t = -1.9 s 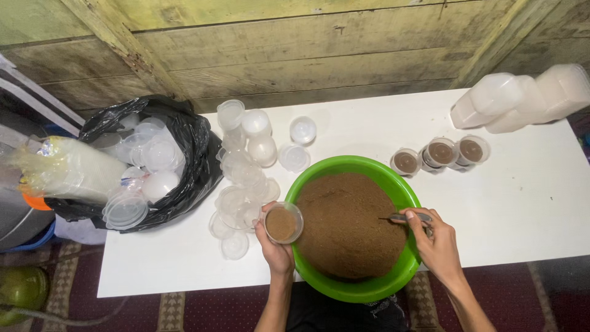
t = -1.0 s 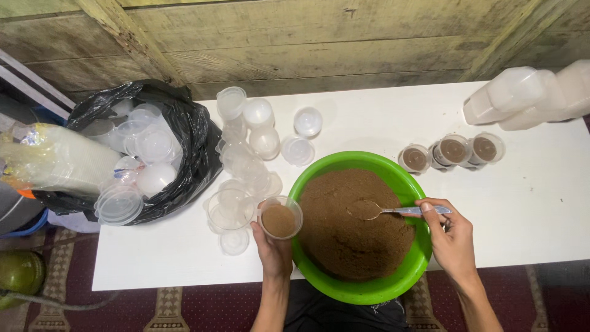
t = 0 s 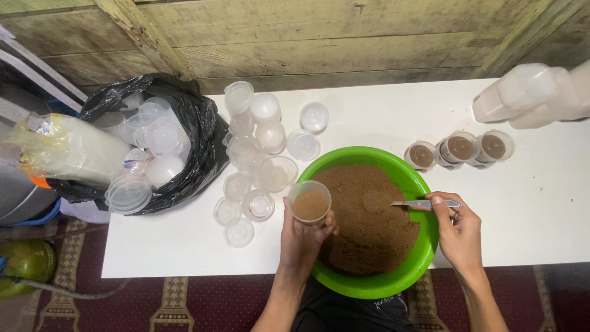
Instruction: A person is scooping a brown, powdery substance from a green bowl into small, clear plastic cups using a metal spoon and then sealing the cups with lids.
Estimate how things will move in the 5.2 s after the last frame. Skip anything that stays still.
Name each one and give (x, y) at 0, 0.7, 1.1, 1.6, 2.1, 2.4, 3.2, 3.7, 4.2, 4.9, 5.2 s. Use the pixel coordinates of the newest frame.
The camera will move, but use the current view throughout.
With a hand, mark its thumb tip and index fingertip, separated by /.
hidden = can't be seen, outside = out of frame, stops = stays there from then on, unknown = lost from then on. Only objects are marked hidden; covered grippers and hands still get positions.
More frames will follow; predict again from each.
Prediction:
clear plastic cup with hinged lid: (309, 203) (315, 200) (320, 201) (324, 205) (341, 205) (345, 206) (331, 215) (341, 206) (339, 207) (343, 216) (342, 215)
metal spoon: (411, 203) (414, 203) (416, 204) (421, 203) (444, 193) (420, 190) (434, 204) (411, 197) (373, 228) (381, 227) (376, 226)
left hand: (285, 198)/(324, 194) (292, 195)/(329, 193) (298, 196)/(335, 195) (301, 198)/(333, 194) (316, 196)/(353, 199) (320, 195)/(359, 196) (307, 203)/(348, 198) (317, 198)/(359, 211) (313, 200)/(352, 202) (318, 205)/(354, 210) (316, 204)/(350, 209)
right hand: (435, 198)/(425, 202) (441, 198)/(431, 199) (443, 200)/(434, 199) (452, 196)/(442, 194) (489, 181)/(479, 176) (461, 176)/(453, 172) (470, 195)/(462, 193) (450, 194)/(441, 189) (403, 262)/(394, 255) (425, 262)/(411, 239) (412, 249)/(399, 235)

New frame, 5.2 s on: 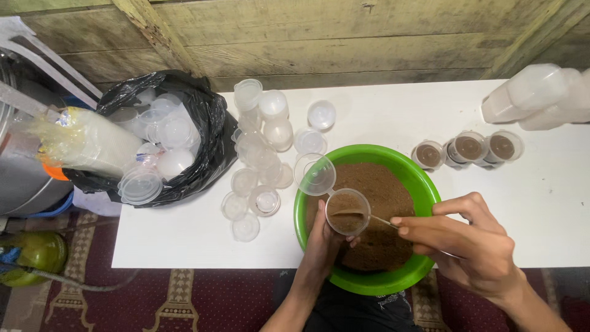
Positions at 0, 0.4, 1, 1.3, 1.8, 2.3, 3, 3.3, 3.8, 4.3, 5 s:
clear plastic cup with hinged lid: (348, 212) (348, 212) (342, 212) (338, 216) (336, 221) (332, 215) (343, 233) (352, 231) (358, 224) (350, 222) (331, 213)
metal spoon: (382, 220) (383, 215) (387, 223) (387, 227) (396, 217) (444, 201) (438, 225) (395, 229) (396, 229) (421, 226) (371, 208)
left hand: (322, 201)/(356, 207) (324, 203)/(359, 206) (317, 207)/(343, 202) (312, 210)/(342, 206) (310, 219)/(342, 205) (311, 220)/(331, 206) (353, 264)/(334, 212) (363, 256)/(344, 209) (368, 249)/(346, 204) (366, 244)/(339, 205) (350, 225)/(318, 202)
right hand: (417, 244)/(405, 230) (419, 242)/(408, 227) (422, 246)/(412, 233) (419, 252)/(410, 235) (436, 205)/(432, 198) (506, 209)/(484, 203) (491, 227)/(479, 223) (413, 258)/(411, 247) (430, 260)/(430, 251) (469, 243)/(464, 236) (403, 196)/(399, 190)

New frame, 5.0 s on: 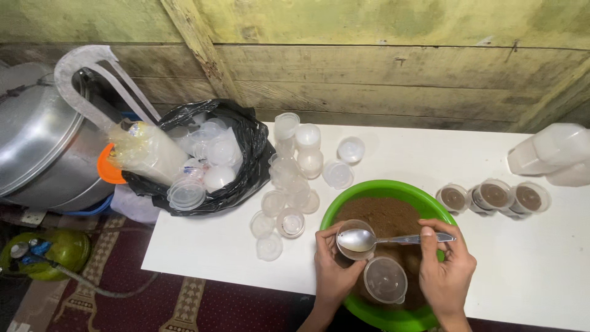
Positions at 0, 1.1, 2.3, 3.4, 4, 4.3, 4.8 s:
clear plastic cup with hinged lid: (355, 242) (338, 239) (341, 233) (351, 243) (349, 241) (348, 243) (340, 239)
metal spoon: (395, 240) (415, 233) (428, 242) (394, 266) (389, 261) (384, 260) (384, 248)
left hand: (373, 255)/(343, 229) (361, 254)/(324, 228) (358, 243)/(326, 220) (369, 254)/(336, 234) (368, 255)/(333, 232) (365, 258)/(331, 231) (360, 253)/(326, 225)
right hand: (428, 231)/(423, 226) (467, 231)/(455, 233) (471, 253)/(466, 245) (412, 284)/(419, 279) (414, 281)/(412, 272) (413, 284)/(409, 273) (419, 262)/(410, 258)

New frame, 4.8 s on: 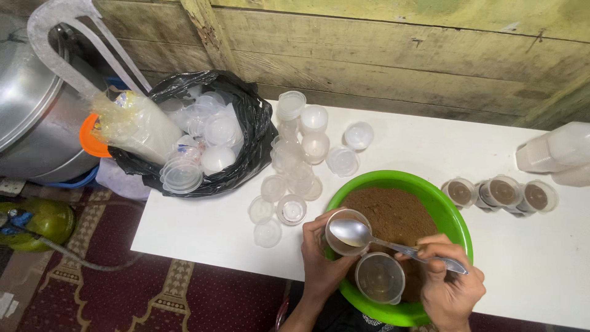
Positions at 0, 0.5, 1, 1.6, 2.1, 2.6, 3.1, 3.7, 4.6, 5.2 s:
clear plastic cup with hinged lid: (348, 233) (353, 233) (355, 230) (357, 238) (350, 242) (350, 245) (350, 252) (350, 245) (359, 245) (354, 247)
metal spoon: (395, 246) (402, 233) (407, 238) (410, 233) (402, 232) (406, 236) (401, 237) (410, 254) (409, 262) (443, 254)
left hand: (368, 249)/(334, 218) (367, 251)/(345, 213) (370, 249)/(349, 210) (364, 261)/(352, 215) (353, 268)/(351, 220) (348, 271)/(350, 222) (350, 273)/(352, 230) (352, 270)/(337, 224) (361, 272)/(344, 224) (351, 257)/(356, 224)
right hand: (433, 264)/(421, 257) (439, 233)/(423, 237) (448, 257)/(431, 248) (446, 235)/(430, 240) (449, 230)/(421, 234) (463, 252)/(423, 246) (440, 239)/(412, 239) (472, 300)/(442, 270) (455, 292)/(437, 270) (511, 278)/(481, 270)

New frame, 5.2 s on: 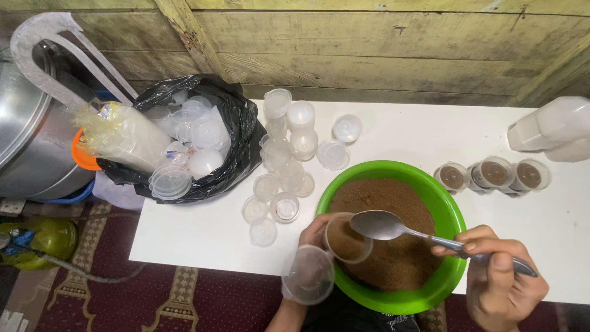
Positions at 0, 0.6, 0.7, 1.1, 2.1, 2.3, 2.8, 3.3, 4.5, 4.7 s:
clear plastic cup with hinged lid: (347, 239) (336, 239) (338, 238) (338, 236) (334, 228) (335, 229) (333, 226) (336, 227) stops
metal spoon: (435, 240) (392, 227) (385, 225) (381, 220) (402, 243) (385, 240) (377, 234) (391, 240) (402, 222) (403, 231)
left hand: (343, 249)/(347, 217) (320, 209)/(350, 235) (320, 209)/(349, 235) (320, 207)/(351, 237) (310, 211)/(348, 231) (312, 211)/(351, 230) (310, 210)/(347, 231) (312, 211)/(348, 228) (315, 215)/(347, 225) (313, 214)/(350, 220)
right hand: (503, 259)/(474, 253) (419, 222)/(404, 222) (405, 218)/(394, 219) (401, 206)/(392, 214) (441, 246)/(431, 245) (418, 240)/(408, 239) (408, 250)/(399, 234) (428, 251)/(416, 241) (447, 196)/(432, 212) (446, 236)/(431, 233)

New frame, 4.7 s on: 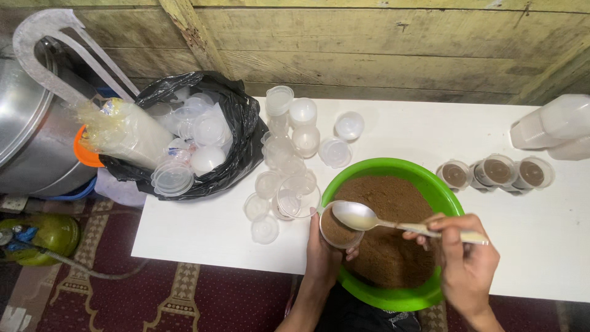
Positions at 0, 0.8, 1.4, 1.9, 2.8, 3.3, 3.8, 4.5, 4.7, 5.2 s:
clear plastic cup with hinged lid: (340, 225) (342, 220) (337, 226) (332, 238) (332, 244) (333, 243) (335, 245) (335, 230) (338, 226) (347, 224)
metal spoon: (406, 227) (387, 243) (383, 248) (380, 250) (385, 242) (385, 242) (388, 239) (412, 226) (402, 236) (398, 236)
left hand: (315, 210)/(352, 217) (314, 209)/(352, 212) (311, 210)/(348, 222) (308, 210)/(348, 220) (310, 207)/(348, 237) (309, 206)/(350, 237) (313, 207)/(352, 234) (311, 206)/(354, 232) (312, 204)/(352, 237) (320, 202)/(358, 234)
right hand: (448, 232)/(434, 230) (414, 259)/(408, 251) (409, 261)/(407, 256) (416, 265)/(403, 255) (424, 252)/(402, 244) (420, 247)/(401, 242) (423, 241)/(401, 237) (465, 232)/(439, 224) (441, 247)/(422, 236) (426, 246)/(415, 238)

